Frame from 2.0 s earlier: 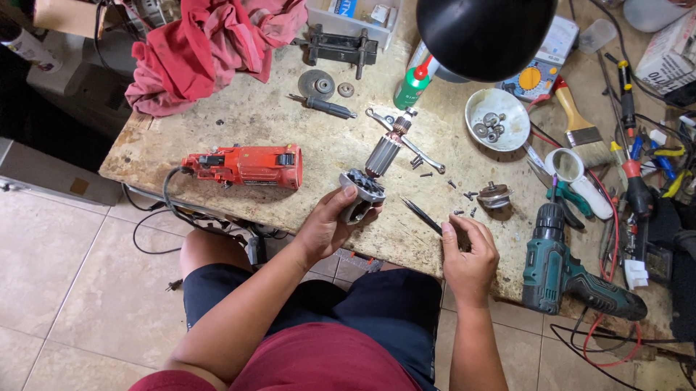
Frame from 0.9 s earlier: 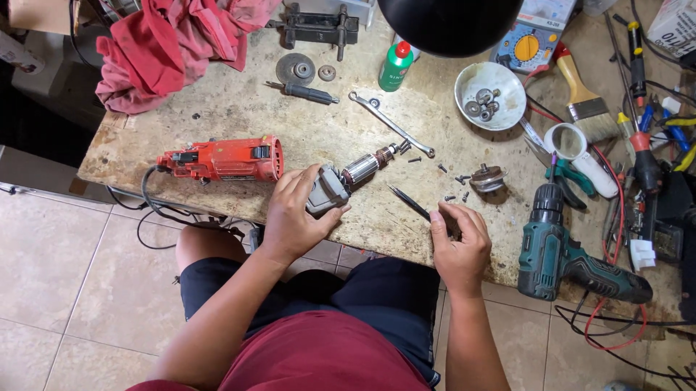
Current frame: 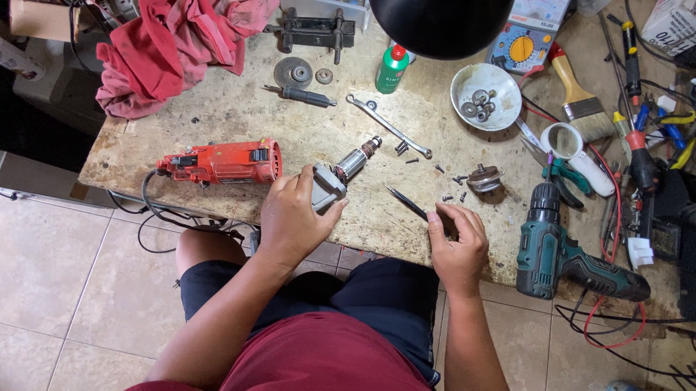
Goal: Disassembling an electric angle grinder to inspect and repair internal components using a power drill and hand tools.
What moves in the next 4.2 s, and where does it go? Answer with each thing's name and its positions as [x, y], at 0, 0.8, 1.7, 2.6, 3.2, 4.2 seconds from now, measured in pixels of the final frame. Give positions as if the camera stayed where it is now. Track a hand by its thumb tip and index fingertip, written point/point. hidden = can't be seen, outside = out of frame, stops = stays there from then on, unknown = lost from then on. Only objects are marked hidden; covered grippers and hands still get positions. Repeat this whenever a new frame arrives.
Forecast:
grey metal gear housing: [325, 188] [328, 189] [332, 205] [334, 206] [334, 206] [320, 202]
motor armature rotor: [352, 163] [357, 165] [368, 186] [372, 187] [370, 186] [359, 179]
teal-handled long-nose pliers: [558, 171] [558, 171] [558, 171] [559, 169] [613, 197] [385, 226]
left hand: [341, 208]/[312, 169] [353, 209]/[314, 163] [351, 226]/[326, 178] [351, 225]/[329, 179] [351, 224]/[326, 177] [340, 223]/[312, 177]
right hand: [432, 212]/[438, 206] [432, 214]/[439, 206] [565, 209]/[581, 200] [562, 192]/[573, 187] [624, 198]/[612, 218] [393, 252]/[389, 262]

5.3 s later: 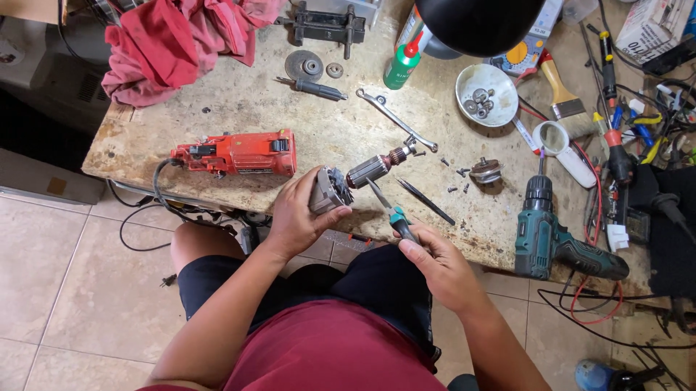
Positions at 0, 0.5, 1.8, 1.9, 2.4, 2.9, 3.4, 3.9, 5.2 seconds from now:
grey metal gear housing: [329, 191] [309, 221] [324, 244] [325, 243] [318, 241] [317, 242] [319, 243] [314, 243] [285, 273]
motor armature rotor: [369, 171] [340, 194] [337, 208] stops
teal-handled long-nose pliers: [397, 217] [394, 233] [355, 209] [357, 209] [359, 205] [363, 198] [375, 185] [378, 184] [355, 204]
left hand: [350, 213]/[322, 167] [334, 235]/[292, 199] [347, 239]/[310, 232] [348, 241]/[313, 232] [344, 242]/[300, 227] [342, 248]/[303, 227] [341, 245]/[311, 234] [327, 247]/[310, 250] [313, 296]/[274, 248]
right hand: [403, 243]/[405, 255] [406, 252]/[405, 262] [361, 225]/[350, 202] [362, 225]/[350, 202] [364, 223]/[351, 201] [365, 222]/[351, 201] [366, 219]/[353, 199] [367, 218]/[352, 199] [363, 223]/[354, 198]

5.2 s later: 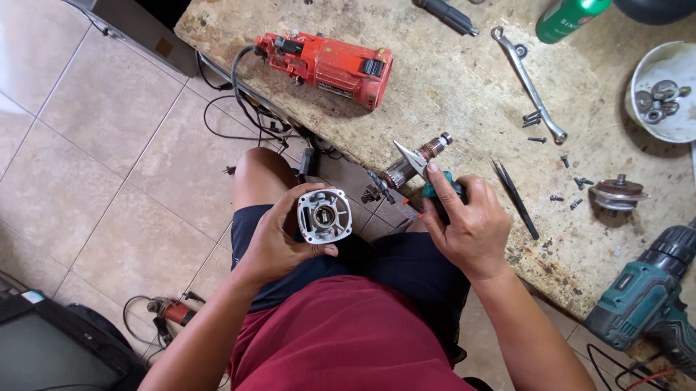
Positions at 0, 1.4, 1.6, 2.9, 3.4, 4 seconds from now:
grey metal gear housing: [324, 216] [489, 79] [475, 80] stops
teal-handled long-nose pliers: [432, 178] outside outside outside stops
red angle grinder body: [329, 66] [329, 66] [329, 66] [399, 46] [440, 31] [456, 33]
left hand: [343, 251]/[323, 186] [475, 113]/[499, 52] [450, 111]/[478, 11] [413, 56]/[419, 10] [456, 33]/outside [475, 34]/outside
right hand: [429, 199]/[430, 167] outside outside [563, 225]/[595, 219] unknown

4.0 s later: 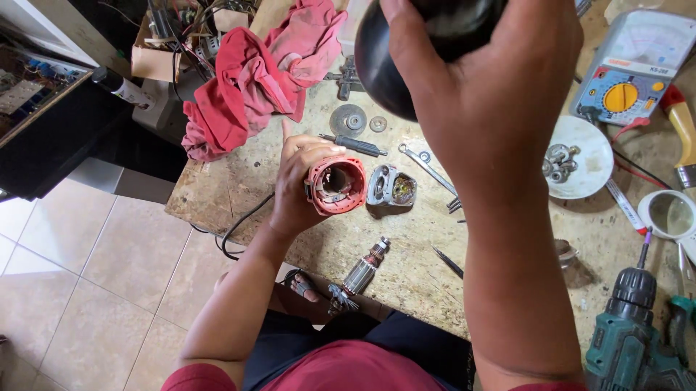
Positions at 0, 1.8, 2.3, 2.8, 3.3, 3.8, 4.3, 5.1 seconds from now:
red angle grinder body: [334, 184] [334, 158] [337, 154] [334, 159] [335, 155] [329, 149] [336, 158] [333, 175]
black desk lamp: hidden [450, 199] [455, 191] [464, 175] [468, 174] [467, 170] [472, 165] [491, 132]
left hand: [350, 177]/[335, 152] [366, 154]/[344, 127] [369, 149]/[348, 123] [357, 161]/[338, 130] [355, 153]/[335, 127] [355, 146]/[328, 121] [361, 167]/[335, 128] [333, 185]/[347, 162]

